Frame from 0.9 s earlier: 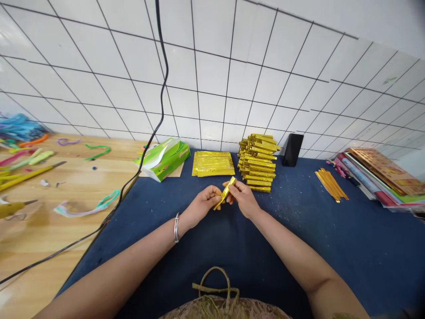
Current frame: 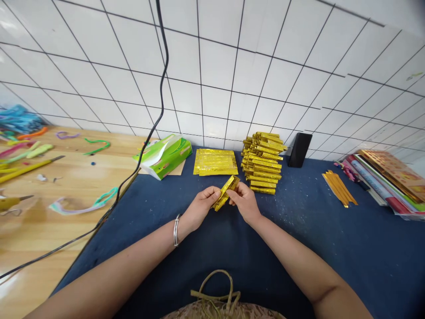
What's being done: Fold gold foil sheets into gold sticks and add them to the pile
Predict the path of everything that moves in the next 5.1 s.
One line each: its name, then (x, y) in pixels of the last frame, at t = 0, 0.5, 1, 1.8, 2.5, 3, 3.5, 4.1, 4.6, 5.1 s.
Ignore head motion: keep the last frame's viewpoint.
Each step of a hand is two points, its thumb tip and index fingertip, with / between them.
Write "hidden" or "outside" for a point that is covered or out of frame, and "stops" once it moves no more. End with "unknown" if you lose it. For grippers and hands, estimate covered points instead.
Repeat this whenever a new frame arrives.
folded gold foil sheet: (225, 193) (228, 189) (226, 195) (225, 195) (225, 196) (227, 200) (223, 204) (219, 211) (221, 215) (221, 217)
left hand: (221, 192)/(221, 199) (222, 197)/(221, 190) (220, 195)/(220, 195) (219, 194)/(218, 197) (220, 194)/(220, 198) (222, 195)/(222, 199) (217, 195)/(221, 187) (216, 193)/(220, 191) (219, 198)/(223, 195) (220, 196)/(221, 198)
right hand: (230, 191)/(230, 190) (230, 192)/(230, 195) (229, 193)/(231, 185) (231, 192)/(228, 190) (230, 194)/(226, 196) (234, 191)/(237, 176) (227, 197)/(228, 185) (223, 200)/(224, 190) (228, 195)/(225, 193) (227, 197)/(224, 196)

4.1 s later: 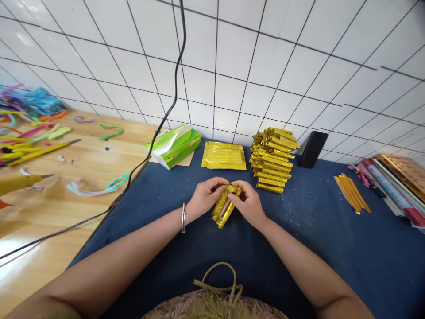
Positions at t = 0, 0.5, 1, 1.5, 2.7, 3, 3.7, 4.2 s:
left hand: (225, 187)/(229, 186) (227, 192)/(230, 190) (227, 191)/(229, 193) (228, 190)/(228, 194) (228, 192)/(230, 193) (227, 194)/(229, 194) (228, 200)/(229, 198) (230, 191)/(231, 197)
right hand: (231, 195)/(232, 186) (237, 191)/(233, 189) (235, 192)/(232, 191) (235, 195)/(228, 191) (236, 191)/(235, 194) (236, 192)/(234, 195) (236, 190)/(232, 192) (238, 189)/(233, 191)

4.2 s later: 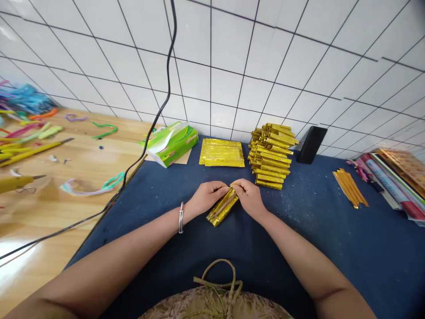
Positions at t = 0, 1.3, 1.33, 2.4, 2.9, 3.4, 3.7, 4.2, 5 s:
folded gold foil sheet: (223, 206) (225, 194) (225, 194) (231, 186) (227, 194) (225, 197) (224, 198) (222, 201) (222, 205)
left hand: (228, 189)/(229, 194) (227, 189)/(228, 181) (227, 189)/(228, 180) (229, 192)/(235, 178) (228, 191)/(235, 176) (228, 187)/(234, 177) (226, 188)/(233, 177) (226, 188)/(231, 179) (224, 189)/(227, 183)
right hand: (236, 186)/(232, 188) (232, 188)/(234, 182) (232, 189)/(233, 182) (234, 190)/(234, 175) (234, 191)/(234, 175) (232, 191)/(233, 175) (232, 192)/(232, 176) (229, 194)/(230, 177) (228, 195)/(229, 177)

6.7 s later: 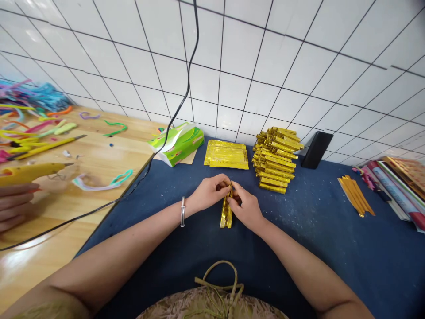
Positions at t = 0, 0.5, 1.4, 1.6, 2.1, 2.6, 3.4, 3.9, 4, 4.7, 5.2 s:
folded gold foil sheet: (227, 209) (229, 208) (233, 192) (233, 190) (232, 191) (234, 191) (235, 187) (243, 180) (245, 179) (244, 179) (240, 179)
right hand: (231, 199)/(230, 182) (232, 198)/(230, 182) (234, 197)/(232, 185) (236, 194)/(231, 185) (237, 194)/(231, 187) (234, 196)/(232, 187) (241, 189)/(240, 179) (252, 181)/(255, 174) (253, 181)/(256, 173) (253, 182)/(261, 172) (253, 179)/(260, 175)

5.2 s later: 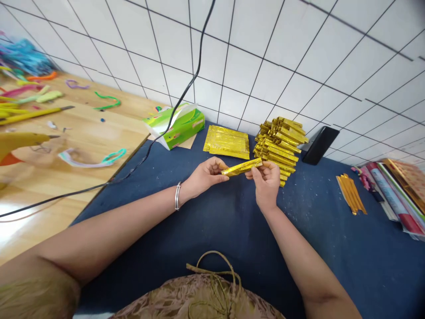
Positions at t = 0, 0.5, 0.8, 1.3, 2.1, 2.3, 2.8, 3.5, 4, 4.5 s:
folded gold foil sheet: (242, 167) (236, 171) (236, 172) (235, 171) (235, 173) (236, 173) (236, 174) (236, 176) (235, 175) (232, 176)
right hand: (255, 169)/(262, 165) (248, 173)/(249, 171) (246, 175)/(247, 172) (244, 176)/(246, 173) (246, 175)/(247, 174) (246, 175)/(247, 175) (246, 175)/(246, 178) (246, 175)/(247, 181) (245, 176)/(248, 167) (246, 175)/(248, 170)

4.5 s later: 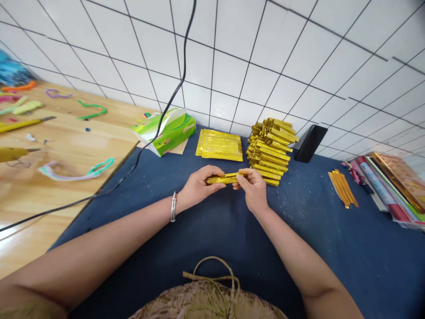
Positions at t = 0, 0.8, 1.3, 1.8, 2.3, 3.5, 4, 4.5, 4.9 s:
folded gold foil sheet: (225, 179) (218, 183) (220, 183) (220, 183) (215, 182) (216, 184) (215, 182) stops
left hand: (224, 185)/(224, 175) (215, 187)/(218, 182) (214, 185)/(218, 185) (213, 187)/(216, 183) (203, 186)/(206, 180) (207, 188)/(212, 182) (207, 185)/(210, 181) (202, 185)/(203, 179) (202, 184)/(203, 182)
right hand: (239, 177)/(241, 173) (229, 187)/(226, 182) (229, 187)/(226, 183) (230, 186)/(229, 184) (231, 186)/(227, 181) stops

